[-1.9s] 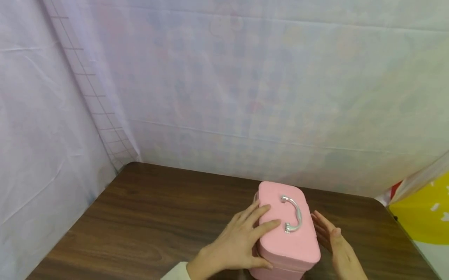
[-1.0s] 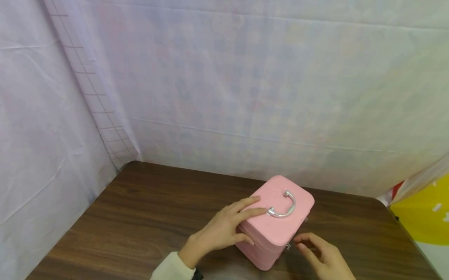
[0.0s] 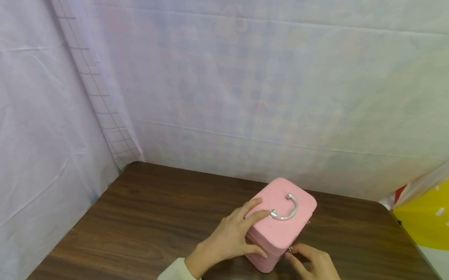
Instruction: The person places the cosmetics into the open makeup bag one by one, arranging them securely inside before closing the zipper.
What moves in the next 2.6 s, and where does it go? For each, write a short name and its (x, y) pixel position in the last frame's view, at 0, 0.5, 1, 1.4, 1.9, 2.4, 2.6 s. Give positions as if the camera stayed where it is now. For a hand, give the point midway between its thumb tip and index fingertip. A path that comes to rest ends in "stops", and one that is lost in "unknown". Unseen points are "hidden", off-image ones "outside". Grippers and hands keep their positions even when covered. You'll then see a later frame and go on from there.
right hand: (290, 251) (298, 257) (293, 251) (292, 252) (297, 258) (296, 262) unknown

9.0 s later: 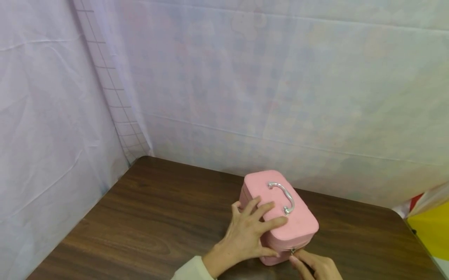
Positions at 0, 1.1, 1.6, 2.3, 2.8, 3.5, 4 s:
left hand: (287, 235) (296, 235) (295, 236) (273, 215) (272, 216) (282, 216) unknown
right hand: (296, 260) (294, 261) (299, 263) (303, 264) (305, 260) (317, 249) unknown

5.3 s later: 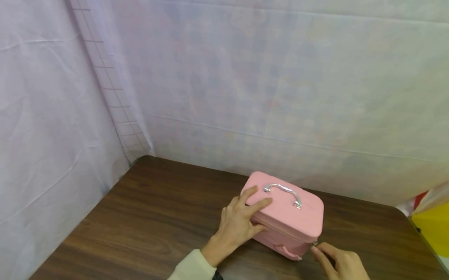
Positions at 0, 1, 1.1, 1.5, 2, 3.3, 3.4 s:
right hand: (316, 249) (306, 248) stops

